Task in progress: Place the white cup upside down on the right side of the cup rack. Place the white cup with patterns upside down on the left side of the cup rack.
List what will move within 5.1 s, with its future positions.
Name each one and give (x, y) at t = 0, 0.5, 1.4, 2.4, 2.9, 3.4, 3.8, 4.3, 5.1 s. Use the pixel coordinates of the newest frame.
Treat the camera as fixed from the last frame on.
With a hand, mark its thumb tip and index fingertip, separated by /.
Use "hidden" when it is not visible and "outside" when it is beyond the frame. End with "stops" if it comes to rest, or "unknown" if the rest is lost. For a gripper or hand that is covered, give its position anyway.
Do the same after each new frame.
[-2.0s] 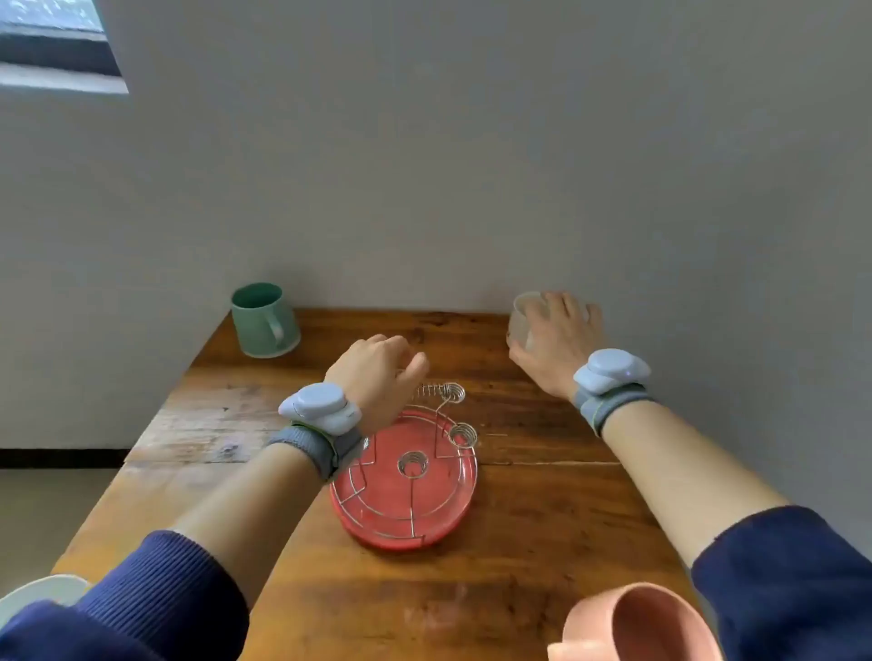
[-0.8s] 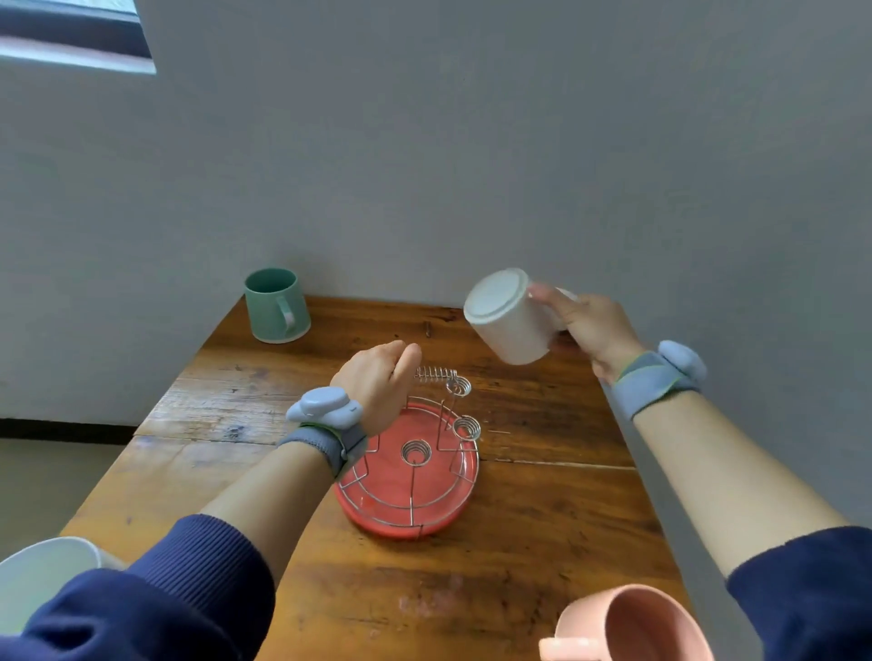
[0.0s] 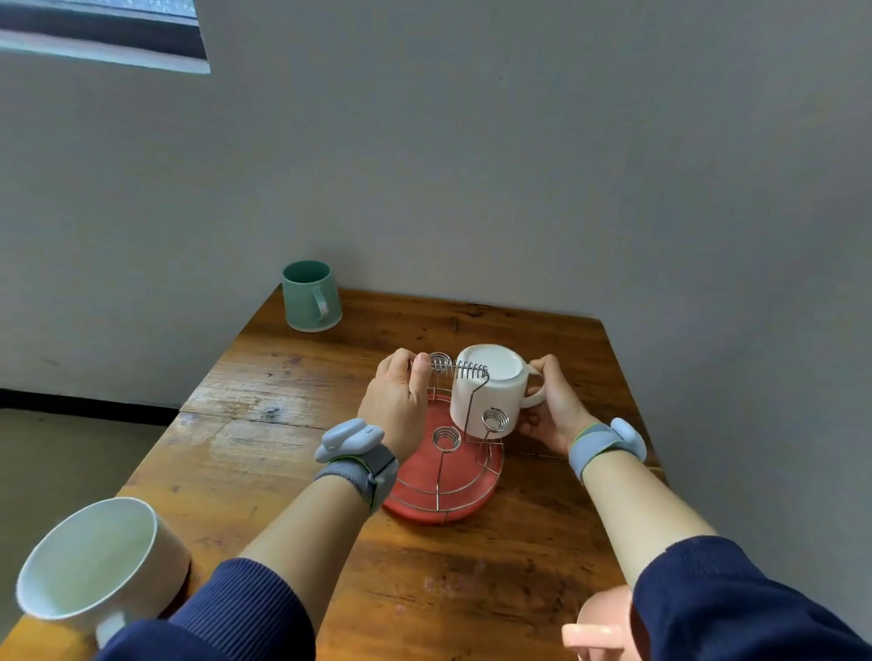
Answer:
plain white cup: (488, 390) (488, 390) (463, 404) (509, 382) stops
white patterned cup: (105, 570) (105, 570) (105, 570) (95, 566) (260, 477) (349, 400) (372, 439) (362, 452) (369, 412)
left hand: (421, 352)/(420, 378) (422, 353)/(420, 380) (405, 394)/(407, 375) (155, 608)/(164, 578) (232, 414)/(236, 421) (305, 388)/(304, 397) (332, 434)/(337, 426) (328, 450)/(330, 448) (368, 409)/(365, 384)
right hand: (526, 360)/(523, 388) (502, 361)/(495, 380) (456, 374)/(452, 341) (420, 454)/(450, 347) (425, 453)/(445, 346) (441, 438)/(441, 349) (450, 444)/(443, 349) (450, 447)/(443, 350) (454, 420)/(468, 351)

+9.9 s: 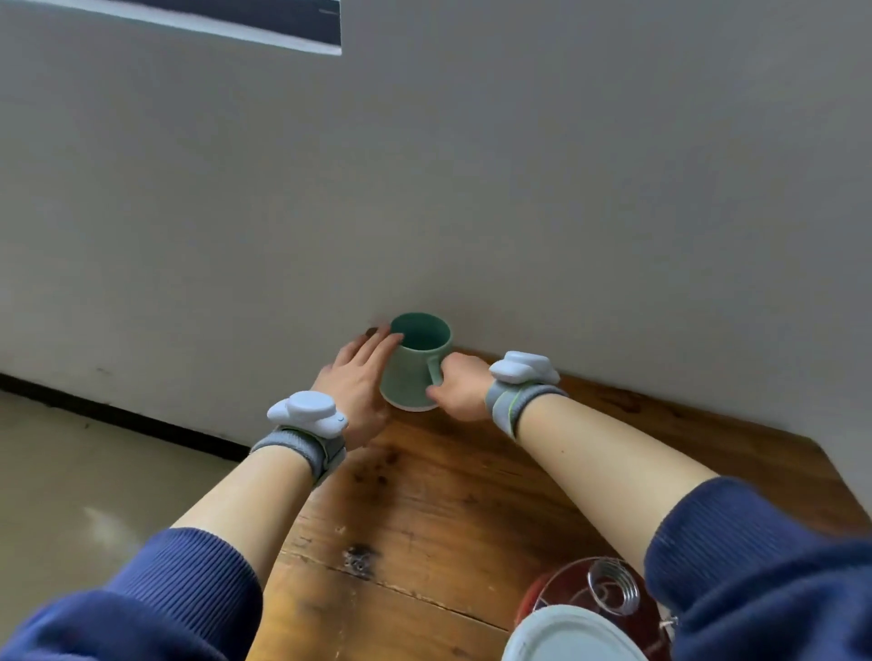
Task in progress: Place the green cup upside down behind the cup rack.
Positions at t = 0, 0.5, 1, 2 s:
green cup: (416, 361) (449, 387) (663, 384) (703, 496)
left hand: (383, 401)/(397, 327) (436, 451)/(414, 337) (667, 394)/(587, 395) (688, 471)/(650, 573)
right hand: (423, 391)/(438, 390) (471, 357)/(484, 382) (763, 356)/(702, 359) (776, 437)/(717, 486)

